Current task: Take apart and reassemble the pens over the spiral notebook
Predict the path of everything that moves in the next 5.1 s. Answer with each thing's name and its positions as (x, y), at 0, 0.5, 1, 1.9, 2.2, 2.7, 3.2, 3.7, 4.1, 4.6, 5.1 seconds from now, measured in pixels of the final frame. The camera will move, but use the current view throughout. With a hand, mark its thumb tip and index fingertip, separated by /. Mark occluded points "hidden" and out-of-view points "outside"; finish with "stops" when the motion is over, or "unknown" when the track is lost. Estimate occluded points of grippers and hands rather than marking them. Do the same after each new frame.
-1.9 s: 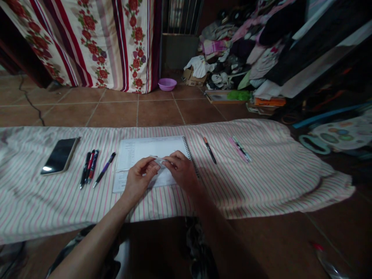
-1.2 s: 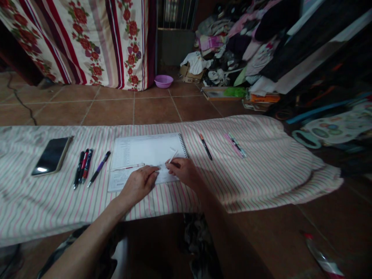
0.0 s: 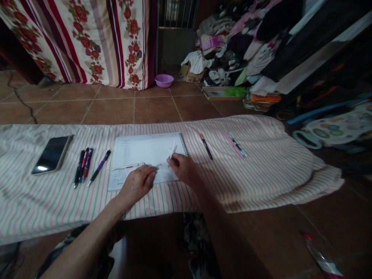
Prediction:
thin white pen refill: (173, 150) (173, 150) (165, 151) (169, 151) (172, 147) (162, 155) (159, 156) (163, 153) (165, 151) (165, 151) (159, 148)
white and pink pen barrel: (129, 167) (129, 167) (133, 165) (137, 165) (138, 163) (140, 161) (141, 161) (138, 159) (130, 162) (128, 165) (130, 160)
left hand: (155, 173)/(159, 172) (149, 173)/(153, 168) (131, 169)/(133, 164) (133, 168)/(139, 164) (134, 166)/(138, 162) (133, 167)/(138, 160) (136, 167)/(141, 160) (134, 165)/(137, 158) (131, 163)/(134, 157) (130, 165)/(131, 160) (131, 163)/(135, 157)
right hand: (169, 160)/(171, 166) (172, 159)/(170, 160) (166, 162)/(167, 156) (168, 157)/(163, 152) (169, 154)/(166, 150) (175, 147)/(169, 149) (170, 149)/(164, 151) (176, 147)/(170, 148) (179, 145)/(173, 146) (178, 144)/(173, 146) (164, 156)/(161, 150)

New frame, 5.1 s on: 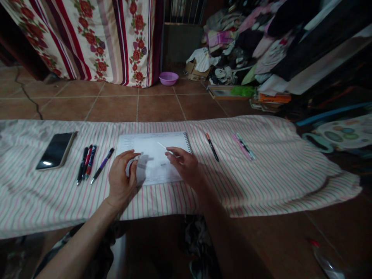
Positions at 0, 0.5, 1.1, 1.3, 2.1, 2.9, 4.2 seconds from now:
thin white pen refill: (164, 147) (161, 157) (154, 170) (153, 168) (152, 161) (154, 163) (154, 164)
white and pink pen barrel: (134, 160) (142, 159) (148, 163) (148, 164) (148, 164) (150, 166) (150, 168)
left hand: (135, 162)/(138, 156) (139, 165)/(144, 158) (146, 168)/(149, 162) (145, 167)/(147, 162) (145, 168)/(148, 163) (148, 169)/(151, 165) (148, 171)/(153, 165)
right hand: (168, 156)/(165, 150) (169, 163)/(166, 161) (154, 177)/(157, 169) (149, 180)/(152, 174) (158, 168)/(160, 168) (164, 163)/(163, 164) (162, 170)/(161, 167)

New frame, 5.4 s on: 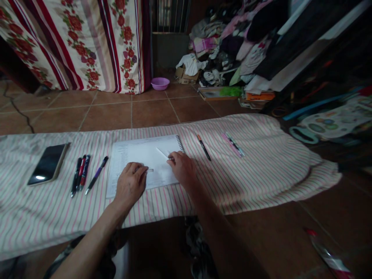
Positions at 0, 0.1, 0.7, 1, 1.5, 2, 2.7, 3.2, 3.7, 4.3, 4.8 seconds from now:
white and pink pen barrel: (147, 170) (147, 169) (148, 170) (148, 169) (147, 169) (147, 170) (131, 161) (132, 158) (130, 158) (125, 157) (123, 158)
left hand: (146, 173)/(148, 168) (146, 173)/(148, 168) (146, 173)/(148, 168) (146, 173)/(148, 169) (146, 173)/(149, 169) (146, 173)/(149, 168) (137, 169)/(138, 167) (143, 163)/(144, 162) (140, 162)/(141, 162) (134, 160)/(136, 159) (131, 159)/(131, 159)
right hand: (168, 161)/(169, 159) (169, 161)/(169, 159) (170, 161)/(170, 160) (170, 160)/(171, 160) (173, 157)/(171, 159) (167, 160)/(165, 159) (152, 166)/(150, 167) (148, 167)/(149, 165) stops

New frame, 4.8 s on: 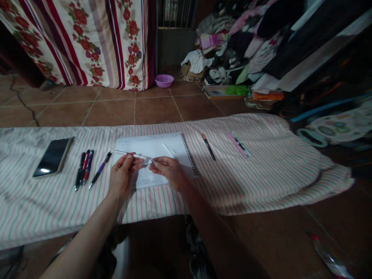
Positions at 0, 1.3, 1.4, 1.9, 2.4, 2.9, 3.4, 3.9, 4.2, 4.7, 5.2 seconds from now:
white and pink pen barrel: (129, 154) (108, 161) (105, 162) (102, 164) (123, 164) (140, 163) (142, 156) stops
small clear pen cap: (149, 160) (129, 163) (127, 163) (127, 165) (150, 159) (161, 159) (160, 163) (154, 166) stops
left hand: (135, 156)/(135, 156) (114, 163)/(113, 163) (111, 163)/(111, 163) (108, 165)/(107, 165) (130, 165)/(129, 170) (147, 163)/(143, 171) (146, 165)/(145, 168) (154, 166)/(152, 168) (152, 165)/(149, 166) (150, 170)/(151, 165) (149, 172)/(150, 166)
right hand: (153, 163)/(152, 162) (126, 174)/(131, 168) (124, 174)/(129, 168) (125, 170)/(127, 165) (146, 159)/(146, 156) (159, 161)/(158, 157) (157, 167)/(156, 162) (154, 168)/(151, 165) (153, 168)/(149, 163) (156, 165)/(152, 162) (156, 163)/(151, 164)

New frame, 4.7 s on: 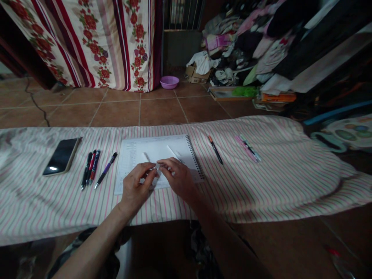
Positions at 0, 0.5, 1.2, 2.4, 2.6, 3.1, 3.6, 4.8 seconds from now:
left hand: (156, 173)/(156, 167) (154, 175)/(155, 168) (148, 163)/(146, 163) (152, 164)/(151, 166) (151, 165)/(152, 166) (154, 166)/(154, 166) (151, 167)/(151, 166) (157, 166)/(157, 165)

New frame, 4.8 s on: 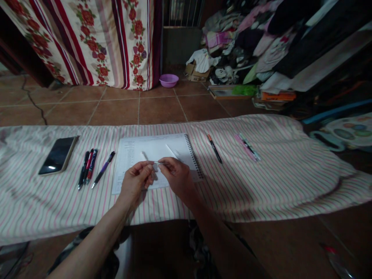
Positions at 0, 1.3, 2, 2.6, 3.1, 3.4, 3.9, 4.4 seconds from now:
white and pink pen barrel: (145, 157) (153, 163) (155, 164) (155, 166) (156, 167) (139, 164) stops
small clear pen cap: (156, 164) (167, 161) (169, 162) (172, 163) (170, 164) (164, 167) (162, 166) (160, 167)
left hand: (155, 166)/(155, 164) (144, 166)/(151, 162) (147, 172)/(152, 163) (150, 172)/(156, 166) (153, 171)/(160, 163) (162, 173)/(164, 167) (158, 171)/(160, 166) (157, 170)/(160, 168)
right hand: (161, 166)/(158, 163) (168, 163)/(166, 161) (189, 156)/(186, 155) (174, 165)/(171, 164) (171, 165)/(169, 164) (169, 167)/(166, 166) (165, 168)/(161, 163) (165, 167)/(162, 160)

